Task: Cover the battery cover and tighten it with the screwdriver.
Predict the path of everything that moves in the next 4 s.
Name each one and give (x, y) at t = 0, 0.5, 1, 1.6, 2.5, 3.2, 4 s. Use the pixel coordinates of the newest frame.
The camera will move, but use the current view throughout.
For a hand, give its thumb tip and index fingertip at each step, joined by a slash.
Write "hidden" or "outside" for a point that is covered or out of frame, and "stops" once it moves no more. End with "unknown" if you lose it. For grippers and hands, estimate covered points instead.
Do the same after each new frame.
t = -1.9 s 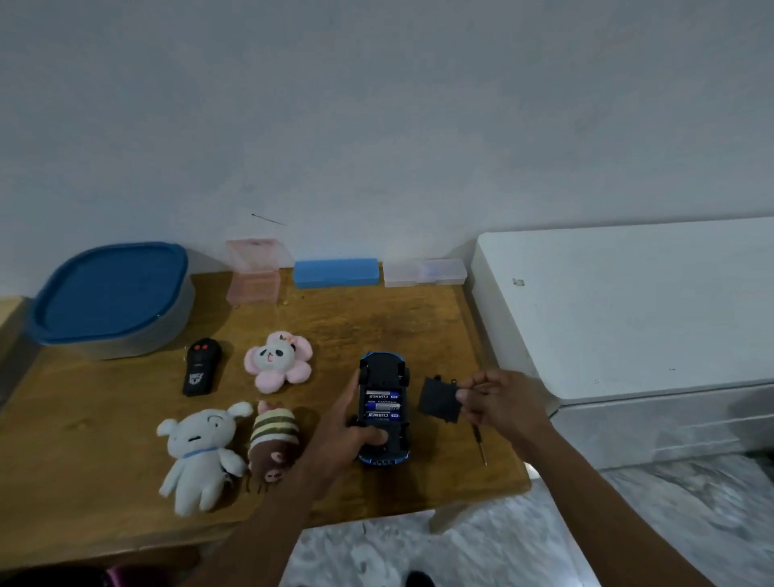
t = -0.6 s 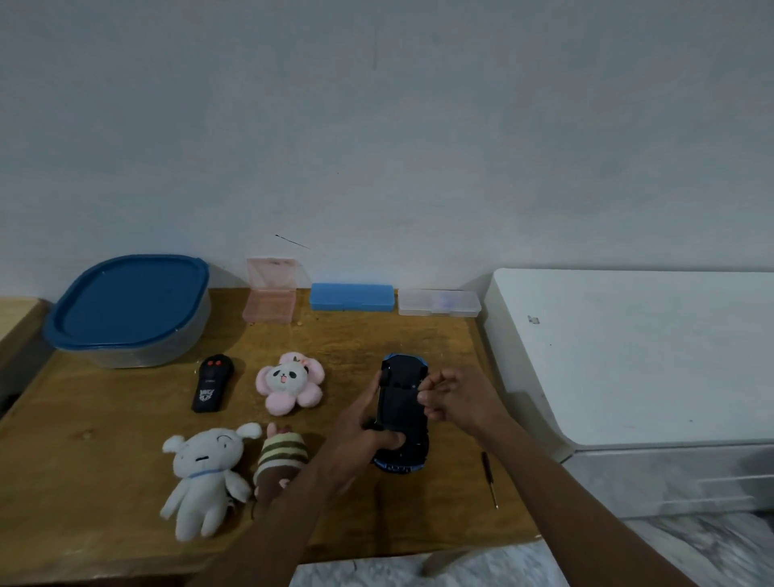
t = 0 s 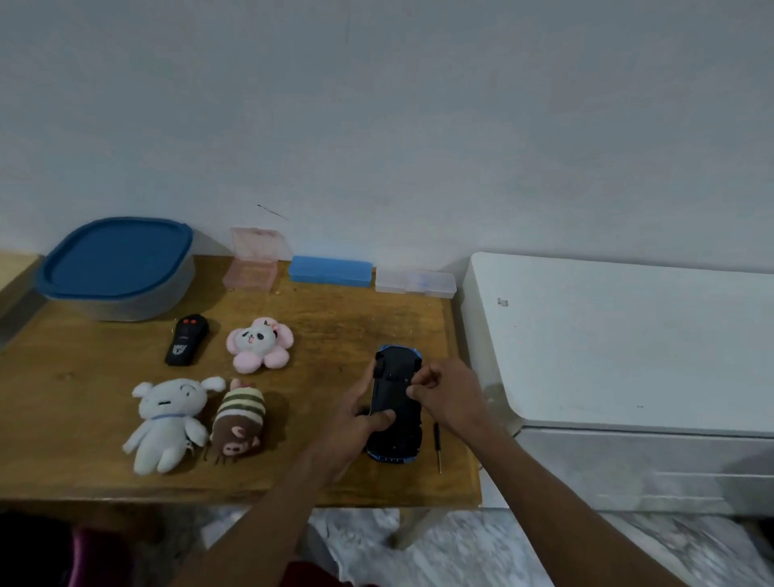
blue toy car: (395, 403) (394, 393) (371, 375) (325, 381) (341, 410) (376, 432) (384, 399)
black battery cover: (397, 397) (394, 386) (370, 367) (321, 374) (342, 404) (376, 426) (384, 393)
small black screwdriver: (438, 444) (438, 444) (438, 444) hidden hidden hidden (411, 358)
left hand: (396, 415)/(381, 359) (394, 406)/(376, 349) (367, 387)/(355, 333) (316, 391)/(323, 352) (337, 422)/(328, 367) (376, 444)/(355, 391) (383, 403)/(365, 351)
right hand: (408, 388)/(412, 386) (407, 379)/(405, 368) (384, 355)/(379, 343) (336, 364)/(338, 352) (397, 404)/(393, 410) (436, 432)/(428, 433) (412, 345)/(424, 331)

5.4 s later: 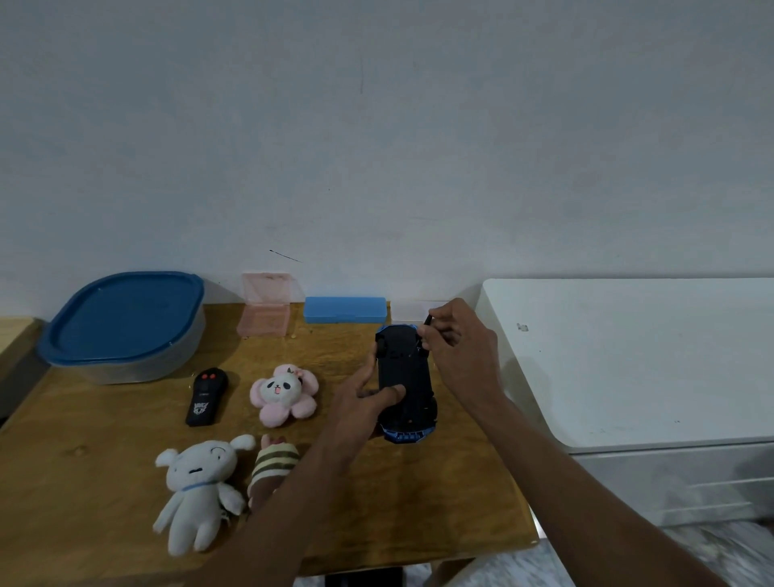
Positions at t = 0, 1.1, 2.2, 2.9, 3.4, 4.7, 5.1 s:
blue toy car: (406, 382) (407, 393) (404, 398) (404, 400) (404, 402) (398, 401) (400, 409)
black battery cover: (406, 375) (407, 385) (404, 391) (403, 392) (405, 393) (400, 393) (401, 400)
small black screwdriver: (427, 324) (423, 336) (422, 339) (420, 342) (423, 343) (417, 340) (420, 347)
left hand: (401, 389)/(378, 341) (404, 399)/(381, 348) (401, 405)/(379, 354) (399, 407)/(377, 354) (401, 408)/(378, 357) (396, 407)/(373, 355) (398, 413)/(374, 361)
right hand: (423, 325)/(432, 323) (424, 334)/(431, 337) (416, 341)/(429, 344) (416, 344)/(427, 344) (416, 344)/(430, 345) (414, 344)/(422, 343) (409, 349)/(425, 352)

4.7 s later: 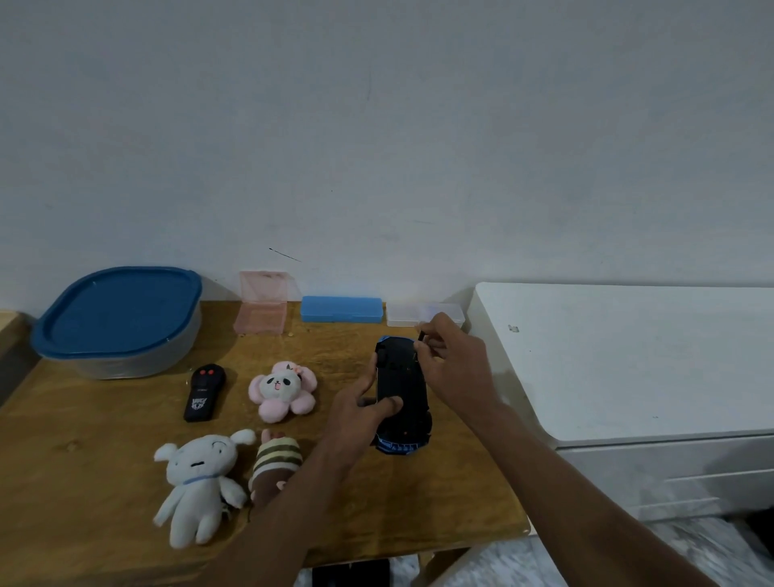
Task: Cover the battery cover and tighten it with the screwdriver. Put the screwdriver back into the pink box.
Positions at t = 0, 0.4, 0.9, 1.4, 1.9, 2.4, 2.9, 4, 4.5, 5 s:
blue toy car: (402, 395) (402, 403) (401, 418) (399, 419) (371, 411) (380, 420) (376, 435) (376, 450) (376, 450) hidden
black battery cover: (402, 387) (403, 394) (408, 412) (412, 414) hidden hidden hidden hidden hidden hidden
small black screwdriver: (421, 336) (423, 343) (449, 358) (468, 365) (442, 351) (442, 366) (472, 387) (375, 345) (280, 320) (258, 309)
left hand: (398, 401)/(376, 351) (400, 407)/(376, 357) (411, 427)/(400, 407) (409, 421)/(409, 411) (398, 402)/(369, 389) (409, 421)/(357, 383) (408, 434)/(366, 396) (306, 378)/(291, 353) (246, 329)/(238, 316) (241, 333)/(234, 323)
right hand: (418, 340)/(425, 339) (412, 345)/(428, 347) (439, 358)/(449, 348) (459, 361)/(472, 351) (433, 348)/(446, 340) (435, 363)/(444, 356) (465, 382)/(470, 379) (372, 349)/(369, 337) (287, 327)/(282, 327) (268, 309)/(268, 316)

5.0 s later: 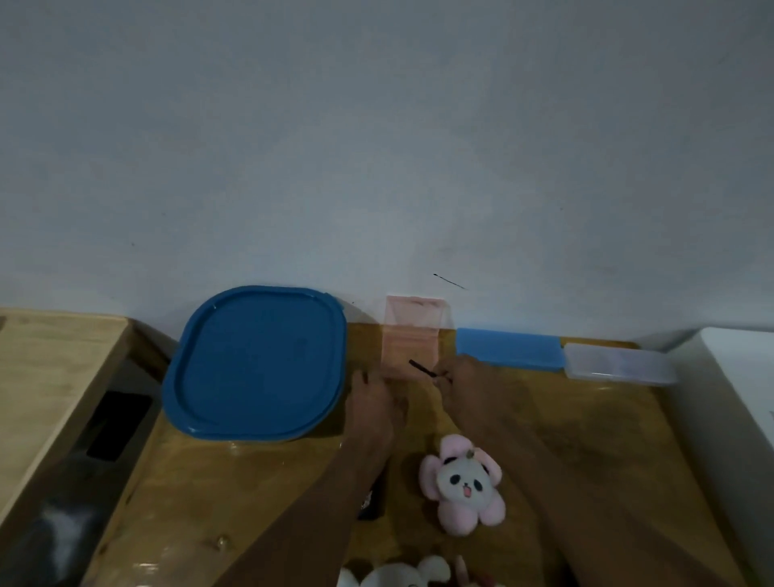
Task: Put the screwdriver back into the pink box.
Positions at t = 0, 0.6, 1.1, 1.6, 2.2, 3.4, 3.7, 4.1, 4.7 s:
small black screwdriver: (426, 370) (410, 361) (406, 355) (413, 354) stops
left hand: (396, 393)/(381, 372) (402, 375)/(389, 363) (405, 369)/(390, 353) (408, 361)/(395, 354) (413, 366)/(406, 356) (401, 360)/(403, 353) (398, 361)/(398, 352) (400, 370)/(401, 372) (338, 353)/(329, 388)
right hand: (439, 371)/(436, 379) (422, 361)/(417, 359) (419, 355)/(413, 353) (436, 328)/(438, 323) (432, 359)/(431, 344) (432, 365)/(433, 364) (433, 367)/(430, 363) (440, 374)/(434, 363) (380, 377)/(380, 380)

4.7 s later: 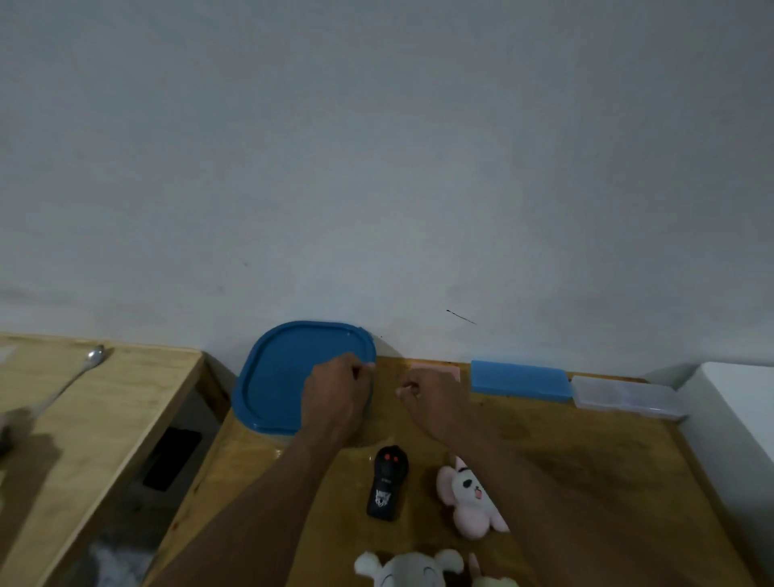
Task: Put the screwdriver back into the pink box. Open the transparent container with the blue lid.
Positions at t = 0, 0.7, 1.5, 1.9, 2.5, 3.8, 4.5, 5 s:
blue container lid: (296, 373) (304, 377) (314, 381) (311, 379) (308, 374) outside (236, 580) (237, 572)
left hand: (368, 360)/(361, 386) (244, 389)/(237, 367) (266, 396)/(252, 369) (266, 392)/(247, 373) (261, 387)/(244, 366) outside/(140, 557) outside/(156, 537) (165, 586)/(156, 539)
right hand: (400, 384)/(401, 389) (327, 404)/(339, 391) (351, 395)/(355, 387) (347, 386)/(357, 382) (363, 378)/(360, 380) outside/(331, 564) outside/(329, 557) (314, 583)/(334, 551)

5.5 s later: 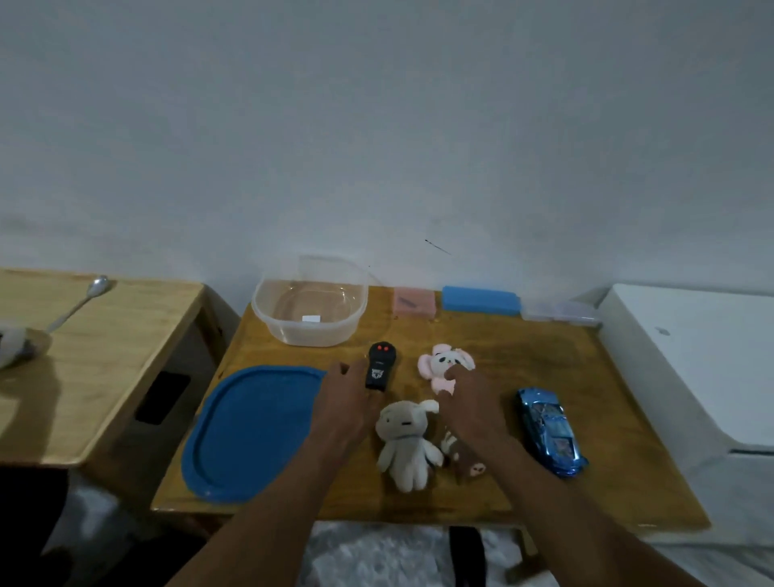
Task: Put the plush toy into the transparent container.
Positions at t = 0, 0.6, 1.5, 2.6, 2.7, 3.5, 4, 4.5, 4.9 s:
white dog plush toy: (408, 443) (406, 440) (408, 444) (288, 278) (291, 275) (312, 294) (318, 298) (315, 292) (311, 279)
brown striped plush toy: (461, 454) (470, 442) (457, 438) (338, 282) (335, 280) (332, 286) (334, 287) (330, 283) (332, 280)
left hand: (379, 389)/(365, 359) (416, 445)/(408, 397) (423, 450)/(412, 398) (298, 284)/(280, 250) (299, 280)/(281, 246) (312, 295)/(303, 267) (312, 299)/(308, 272) (301, 286)/(306, 259) (311, 254)/(309, 235)
right hand: (447, 391)/(436, 383) (463, 431)/(462, 410) (447, 441)/(445, 403) (327, 283)/(333, 263) (324, 282)/(331, 261) (328, 283)/(331, 264) (331, 287)/(340, 274) (330, 284)/(338, 268) (348, 259)/(355, 254)

